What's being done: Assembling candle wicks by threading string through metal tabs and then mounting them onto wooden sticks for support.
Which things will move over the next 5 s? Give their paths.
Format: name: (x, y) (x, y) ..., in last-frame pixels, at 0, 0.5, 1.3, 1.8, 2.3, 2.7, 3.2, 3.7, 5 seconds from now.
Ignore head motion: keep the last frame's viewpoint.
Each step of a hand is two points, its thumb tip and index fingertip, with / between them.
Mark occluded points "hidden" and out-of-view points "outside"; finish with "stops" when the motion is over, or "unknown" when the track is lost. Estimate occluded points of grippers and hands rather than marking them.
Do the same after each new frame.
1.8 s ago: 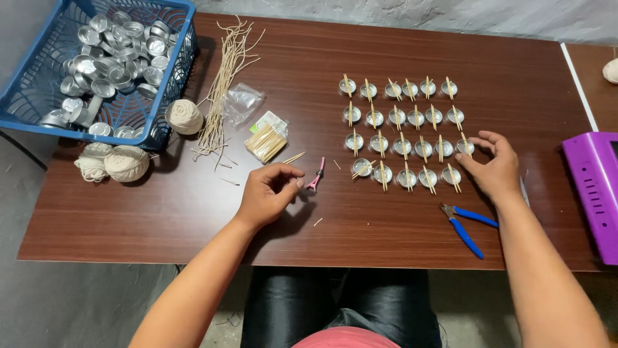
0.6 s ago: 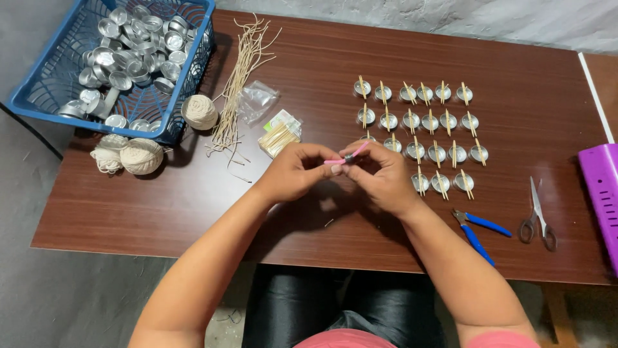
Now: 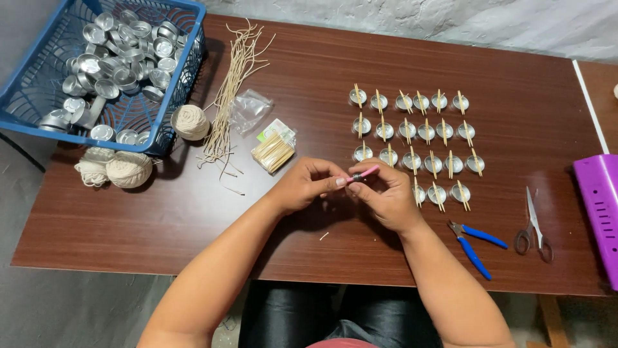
pink hair clip: (358, 177) (353, 180) (354, 171) (353, 170) (355, 175) (355, 175) (354, 171) (354, 173) (346, 160)
left hand: (349, 185)/(351, 185) (346, 188)/(349, 184) (347, 187)/(347, 179) (348, 179)/(348, 171) (350, 185)/(350, 180) (351, 184)/(353, 171) (349, 179)/(348, 166) (347, 181)/(350, 170) (337, 165)/(344, 151)
right hand: (351, 184)/(352, 170) (350, 185)/(349, 172) (352, 177)/(352, 159) (354, 175)/(356, 172) (354, 178)/(354, 181) (354, 179)/(353, 180) (354, 176)/(354, 180) (361, 175)/(362, 179) (391, 166)/(385, 157)

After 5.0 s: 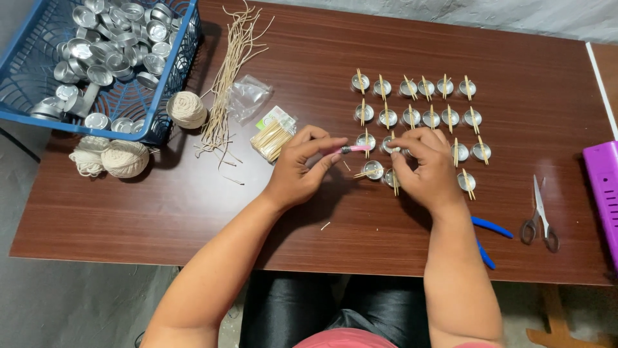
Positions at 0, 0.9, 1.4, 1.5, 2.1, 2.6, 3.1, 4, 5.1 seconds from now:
right hand: (395, 155)/(388, 146) (374, 175)/(379, 175) (369, 183)/(375, 153) (370, 182)/(374, 156) (382, 193)/(387, 175) (387, 197)/(391, 176) (398, 203)/(394, 177) (397, 198)/(391, 178) (399, 200)/(390, 187)

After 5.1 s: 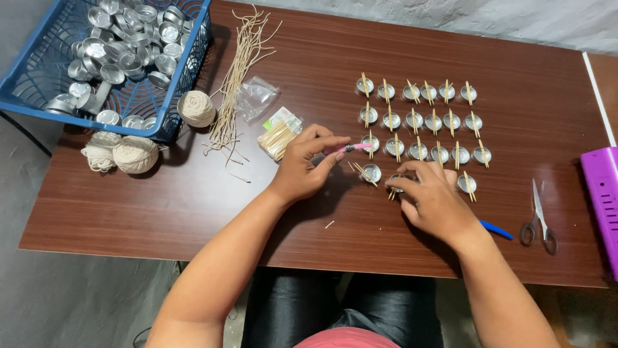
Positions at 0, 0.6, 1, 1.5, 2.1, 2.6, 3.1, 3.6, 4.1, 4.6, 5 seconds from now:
pink hair clip: (351, 148) (350, 149) (351, 149) (350, 148) (351, 148) (350, 148) (358, 166) (363, 181) (359, 163) (365, 190) (362, 196)
left hand: (344, 152)/(350, 139) (344, 152)/(350, 139) (345, 153)/(351, 140) (345, 153)/(351, 140) (344, 152)/(350, 139) (344, 154)/(350, 139) (353, 170)/(361, 159) (356, 184)/(365, 177) (353, 166)/(358, 155) (358, 187)/(360, 184) (355, 202)/(362, 194)
right hand: (401, 200)/(393, 187) (394, 201)/(407, 166) (383, 191)/(392, 181) (373, 187)/(383, 189) (378, 188)/(385, 195) (367, 192)/(383, 201) (364, 172)/(361, 152) (373, 170)/(368, 173) (369, 182)/(364, 181) (385, 170)/(379, 170) (389, 168)/(385, 170)

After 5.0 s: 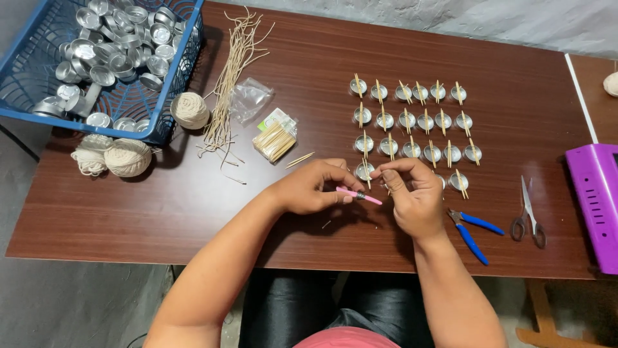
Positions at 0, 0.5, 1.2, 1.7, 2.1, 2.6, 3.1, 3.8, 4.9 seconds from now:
pink hair clip: (359, 195) (356, 195) (352, 172) (349, 166) (355, 178) (361, 194) (360, 197) (359, 201) (335, 171)
blue-handled cutters: (468, 227) (468, 227) (468, 227) (468, 230) (474, 239) (392, 211) (391, 210) (388, 213) (447, 212)
left hand: (352, 201)/(359, 193) (352, 203)/(357, 196) (346, 177)/(353, 167) (342, 169)/(350, 162) (348, 177)/(357, 174) (355, 191)/(362, 191) (354, 193)/(362, 192) (354, 198)/(360, 197) (330, 168)/(336, 167)
right hand: (385, 167)/(381, 168) (382, 166)/(379, 166) (534, 215)/(541, 200) (467, 251)/(479, 237) (478, 255)/(469, 252) (389, 222)/(394, 227) (388, 221)/(395, 227) (388, 221)/(388, 223) (459, 222)/(449, 213)

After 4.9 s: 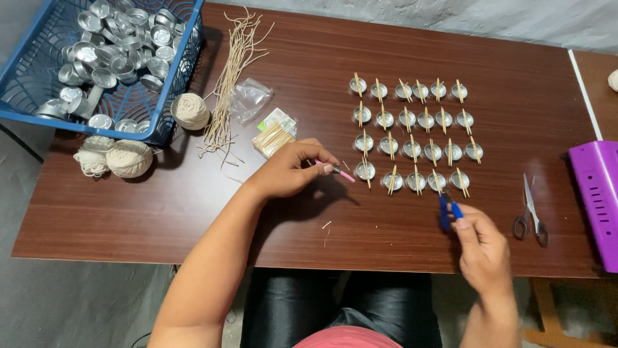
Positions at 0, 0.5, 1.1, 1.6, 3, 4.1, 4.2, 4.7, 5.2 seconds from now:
pink hair clip: (336, 170) (358, 192) (368, 201) (363, 163) (322, 124) stops
blue-handled cutters: (449, 211) (507, 218) stops
pair of wooden toothpicks: (300, 159) (300, 159) (300, 159) (300, 159) (342, 145) (373, 198) (365, 185) (349, 176) (344, 175)
short piece of wick string: (326, 224) (326, 224) (326, 224) (326, 224) (326, 224) (328, 190) (339, 176) (347, 171) (344, 173)
left hand: (331, 168)/(337, 167) (352, 190)/(360, 187) (362, 198)/(367, 192) (290, 139)/(282, 114) (305, 164)/(303, 157) (326, 192)/(314, 192) (336, 179)/(327, 179) (341, 172)/(339, 174) (341, 174)/(339, 175)
right hand: (461, 221)/(451, 211) (500, 226)/(513, 230) (369, 211)/(369, 196) (377, 172)/(378, 169) (347, 155)/(347, 155) (372, 205)/(368, 210) (367, 190)/(362, 191) (358, 179)/(349, 177) (346, 182)/(343, 173)

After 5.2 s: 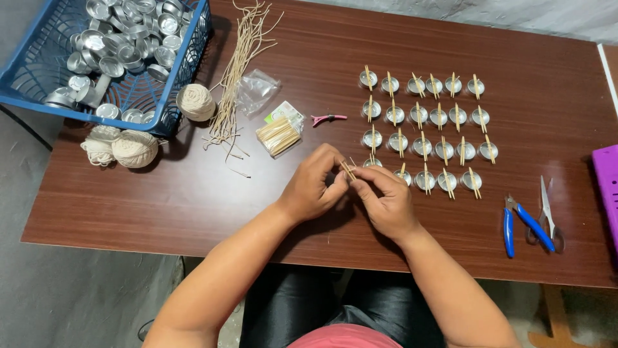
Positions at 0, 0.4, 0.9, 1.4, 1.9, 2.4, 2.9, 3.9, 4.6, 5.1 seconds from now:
pair of wooden toothpicks: (349, 172) (349, 171) (350, 173) (351, 172) (352, 165) (351, 165) (350, 177) (354, 174) (356, 176) (361, 185)
short piece of wick string: (349, 170) (349, 170) (351, 173) (351, 171) (353, 167) hidden hidden hidden hidden (369, 178)
left hand: (346, 171)/(344, 172) (348, 172)/(345, 172) (346, 173)/(344, 171) (348, 173)/(348, 169) (358, 175)/(358, 168) (356, 171)/(355, 171) (348, 176)/(350, 173) (351, 182)/(352, 175) (355, 183)/(357, 176) (358, 196)/(363, 189)
right hand: (351, 180)/(348, 170) (354, 178)/(348, 169) (356, 182)/(348, 166) (358, 179)/(352, 168) (360, 175)/(354, 165) (353, 177)/(355, 169) (368, 170)/(369, 167) (352, 176)/(355, 177) (353, 179)/(356, 185) (381, 170)/(389, 163)

